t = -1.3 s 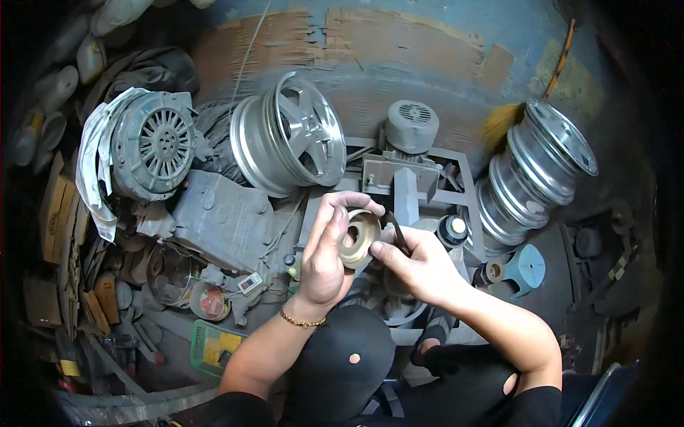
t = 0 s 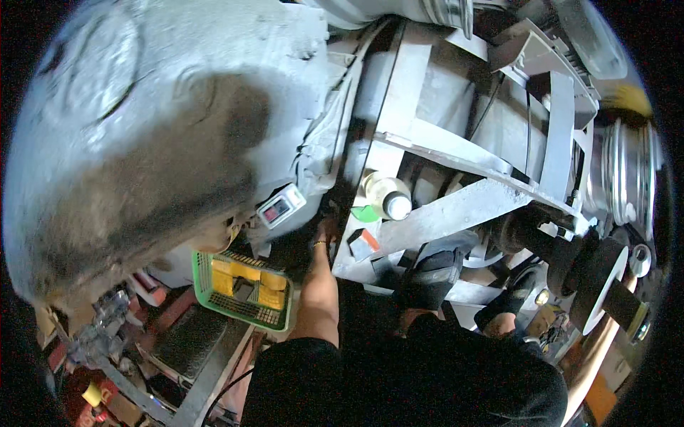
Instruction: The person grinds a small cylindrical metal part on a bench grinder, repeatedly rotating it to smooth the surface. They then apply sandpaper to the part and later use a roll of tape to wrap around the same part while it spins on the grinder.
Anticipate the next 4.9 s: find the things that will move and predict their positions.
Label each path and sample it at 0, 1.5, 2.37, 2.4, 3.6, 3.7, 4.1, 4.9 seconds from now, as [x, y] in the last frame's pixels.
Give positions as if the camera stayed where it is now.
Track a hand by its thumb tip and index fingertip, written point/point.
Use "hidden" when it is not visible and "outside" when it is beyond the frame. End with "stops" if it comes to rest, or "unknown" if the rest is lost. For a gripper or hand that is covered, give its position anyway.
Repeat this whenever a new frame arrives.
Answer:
left hand: [333, 220]/[332, 218] [166, 252]/[164, 249] unknown
right hand: [625, 253]/[630, 243] [653, 215]/[653, 206] unknown

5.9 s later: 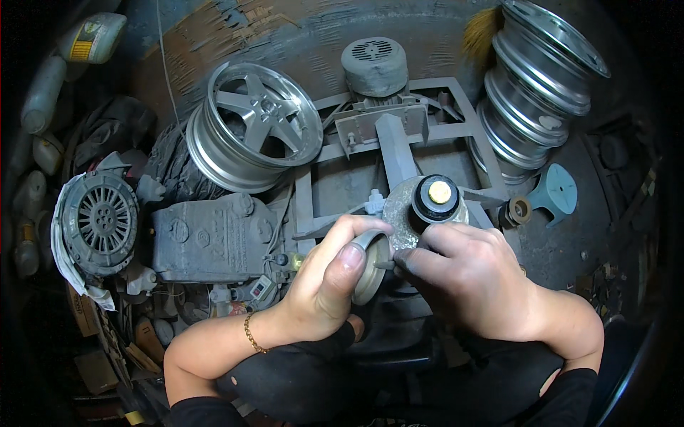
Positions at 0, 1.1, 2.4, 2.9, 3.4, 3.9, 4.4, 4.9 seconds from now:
thin flat metal scraper blade: [388, 266] [393, 245] [388, 263] [390, 255] [385, 265] [383, 279] [380, 277] [382, 254]
left hand: [355, 246]/[385, 230] [380, 324]/[372, 211] [367, 330]/[372, 240] [368, 325]/[363, 230] [374, 320]/[371, 225] [381, 316]/[372, 242] [382, 308]/[364, 255] [374, 340]/[369, 216]
right hand: [427, 278]/[418, 262] [427, 265]/[427, 251] [421, 278]/[429, 268] [425, 275]/[424, 261] [416, 279]/[417, 266] [409, 292]/[418, 282] [400, 287]/[402, 277] [412, 276]/[413, 258]

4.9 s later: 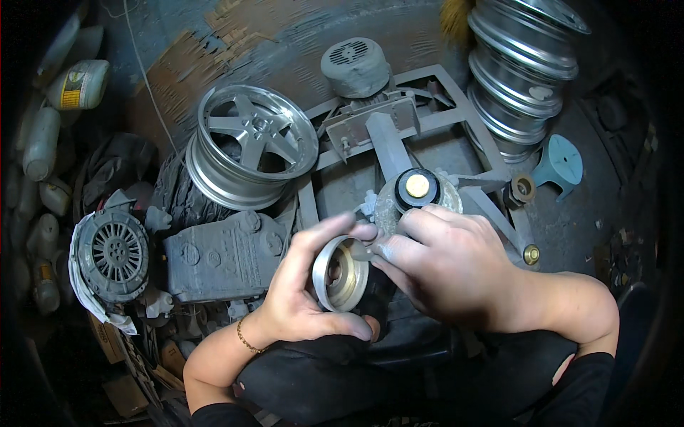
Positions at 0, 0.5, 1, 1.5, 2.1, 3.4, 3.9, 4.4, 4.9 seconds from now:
round metal cap with center hole: [341, 273] [339, 279] [340, 293] [345, 267] [344, 269] [351, 265] [350, 263] [351, 269] [354, 280]
thin flat metal scraper blade: [367, 255] [364, 268] [361, 296] [371, 261] [366, 262] [374, 257] [377, 255] [375, 259] [373, 277]
left hand: [367, 340]/[345, 220] [370, 340]/[347, 234] [375, 344]/[350, 253] [372, 329]/[349, 238] [370, 328]/[350, 224] [372, 316]/[350, 225] [368, 316]/[350, 219] [372, 315]/[350, 228] [378, 316]/[356, 244]
right hand: [399, 274]/[398, 256] [388, 279]/[392, 267] [381, 301]/[388, 291] [386, 262]/[383, 254] [397, 275]/[401, 263] [394, 259]/[390, 252] [410, 271]/[413, 258] [406, 272]/[398, 254] [401, 290]/[409, 282]

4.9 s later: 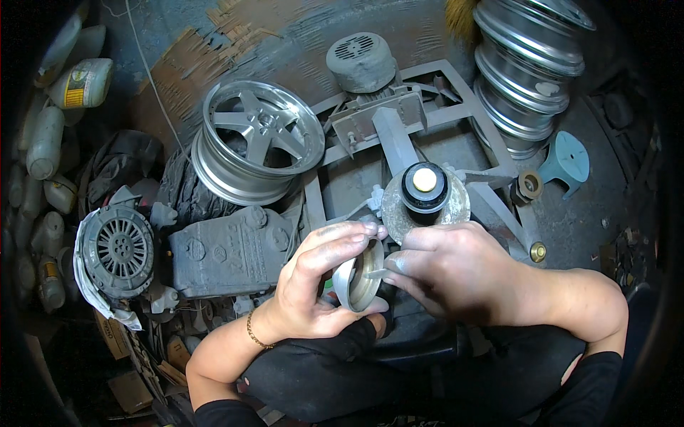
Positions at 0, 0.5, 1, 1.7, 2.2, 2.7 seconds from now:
round metal cap with center hole: [359, 275] [350, 274] [359, 260] [357, 273] [353, 283] [367, 275]
thin flat metal scraper blade: [378, 273] [372, 279] [382, 255] [377, 269] [372, 289] hidden
left hand: [383, 313]/[361, 239] [387, 297]/[347, 251] [377, 302]/[361, 217] [385, 300]/[352, 239] [391, 312]/[346, 273] [386, 297]/[389, 235]
right hand: [406, 286]/[414, 278] [389, 283]/[391, 274] [410, 264]/[418, 256] [399, 282]/[413, 275] [390, 295]/[395, 286] [415, 254]/[414, 246]

